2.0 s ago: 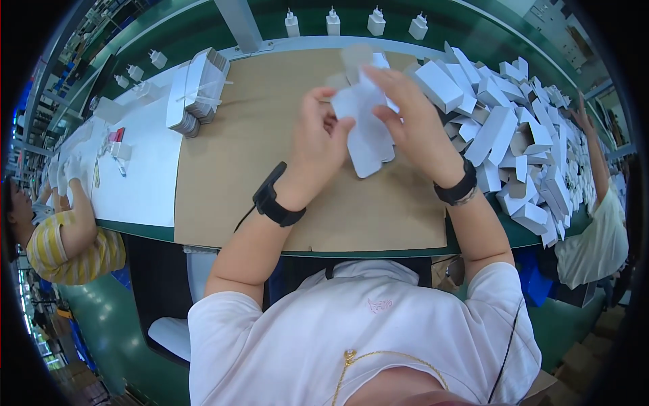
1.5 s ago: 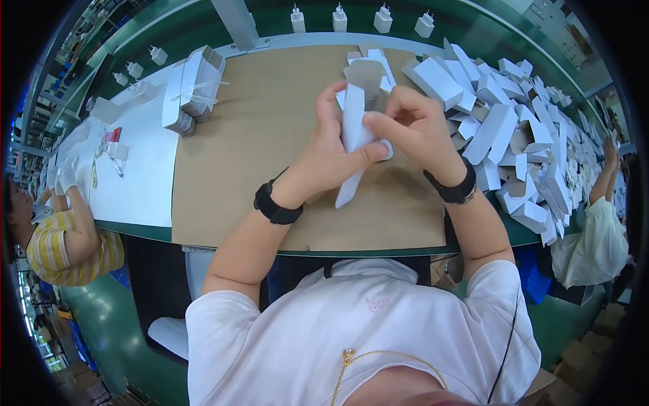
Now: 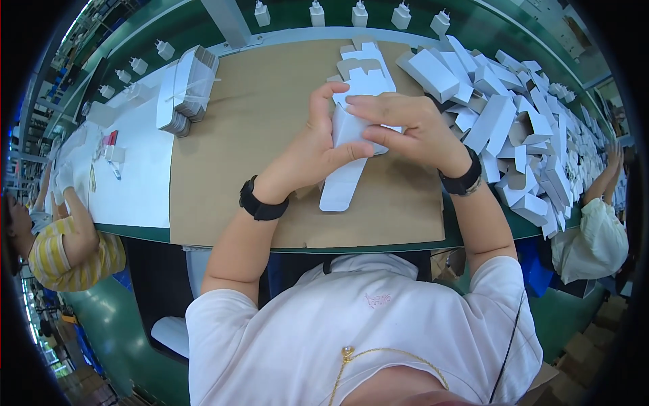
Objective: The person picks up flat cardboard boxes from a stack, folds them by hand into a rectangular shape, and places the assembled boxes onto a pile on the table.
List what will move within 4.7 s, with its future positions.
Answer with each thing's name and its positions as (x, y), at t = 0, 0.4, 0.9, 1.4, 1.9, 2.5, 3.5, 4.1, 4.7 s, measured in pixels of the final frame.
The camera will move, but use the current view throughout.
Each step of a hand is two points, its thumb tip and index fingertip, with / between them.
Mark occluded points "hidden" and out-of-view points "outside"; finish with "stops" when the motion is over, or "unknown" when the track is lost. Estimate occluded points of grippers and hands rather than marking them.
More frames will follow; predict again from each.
white cardboard box: (350, 142) (543, 99) hidden hidden hidden hidden hidden hidden hidden
white cardboard box: (369, 85) (369, 85) (368, 107) (351, 111) (356, 113) (349, 135) (351, 141) hidden hidden
left hand: (373, 150)/(340, 84) (352, 129)/(330, 90) (353, 137)/(350, 108) (348, 112)/(324, 87) (377, 140)/(340, 76) (355, 115)/(335, 85) (370, 130)/(344, 85) (349, 127)/(342, 105) (351, 119)/(335, 89)
right hand: (371, 129)/(357, 111) (570, 79)/(579, 73) (374, 124)/(368, 90) (383, 103)/(369, 67) (366, 117)/(377, 104) (372, 111)/(368, 77) (373, 122)/(357, 100) (384, 109)/(381, 86) (367, 113)/(366, 79)

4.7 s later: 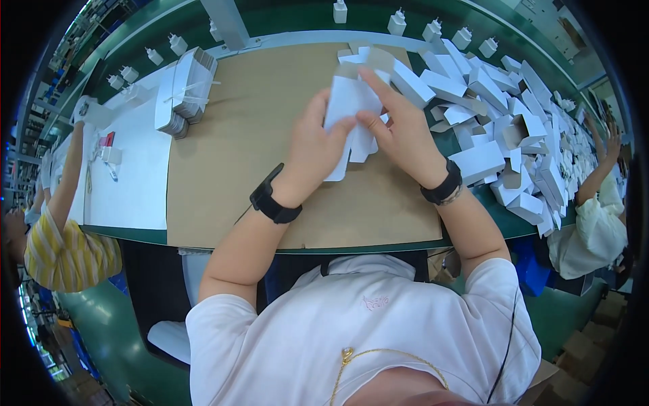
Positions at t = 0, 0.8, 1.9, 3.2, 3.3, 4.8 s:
white cardboard box: (352, 112) (364, 141) (363, 154) hidden hidden hidden
white cardboard box: hidden hidden hidden (374, 99) (372, 99) (371, 145)
left hand: (350, 119)/(334, 90) (364, 138)/(330, 88) (384, 153)/(358, 99) (370, 124)/(358, 106) (370, 125)/(359, 107) (390, 162)/(371, 103)
right hand: (366, 114)/(364, 80) (365, 129)/(375, 115) (395, 111)/(377, 101) (380, 131)/(380, 109) (380, 131)/(380, 108) (381, 136)/(387, 105)

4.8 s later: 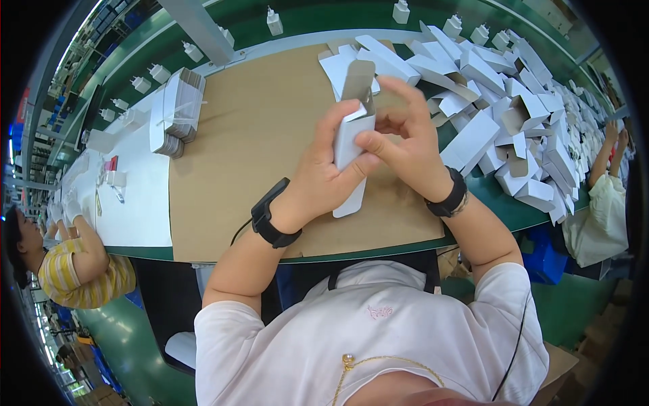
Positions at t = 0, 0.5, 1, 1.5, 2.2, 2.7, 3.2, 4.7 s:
white cardboard box: (337, 71) (337, 71) (337, 71) (337, 71) (344, 76) (347, 81) (337, 111) (346, 150)
stack of flat white box blanks: (347, 59) (347, 59) (347, 59) (347, 59) (350, 61) (352, 73) (356, 81) (356, 81)
left hand: (377, 163)/(349, 104) (356, 137)/(337, 107) (373, 154)/(345, 106) (367, 147)/(339, 103) (341, 127)/(326, 109) (328, 116)/(313, 102) (329, 116)/(318, 111) (354, 128)/(338, 104)
right hand: (362, 137)/(367, 103) (372, 130)/(372, 108) (382, 127)/(360, 108) (386, 131)/(369, 106) (350, 85)/(360, 67) (359, 81)/(364, 60) (376, 112)/(374, 90) (368, 117)/(352, 112)

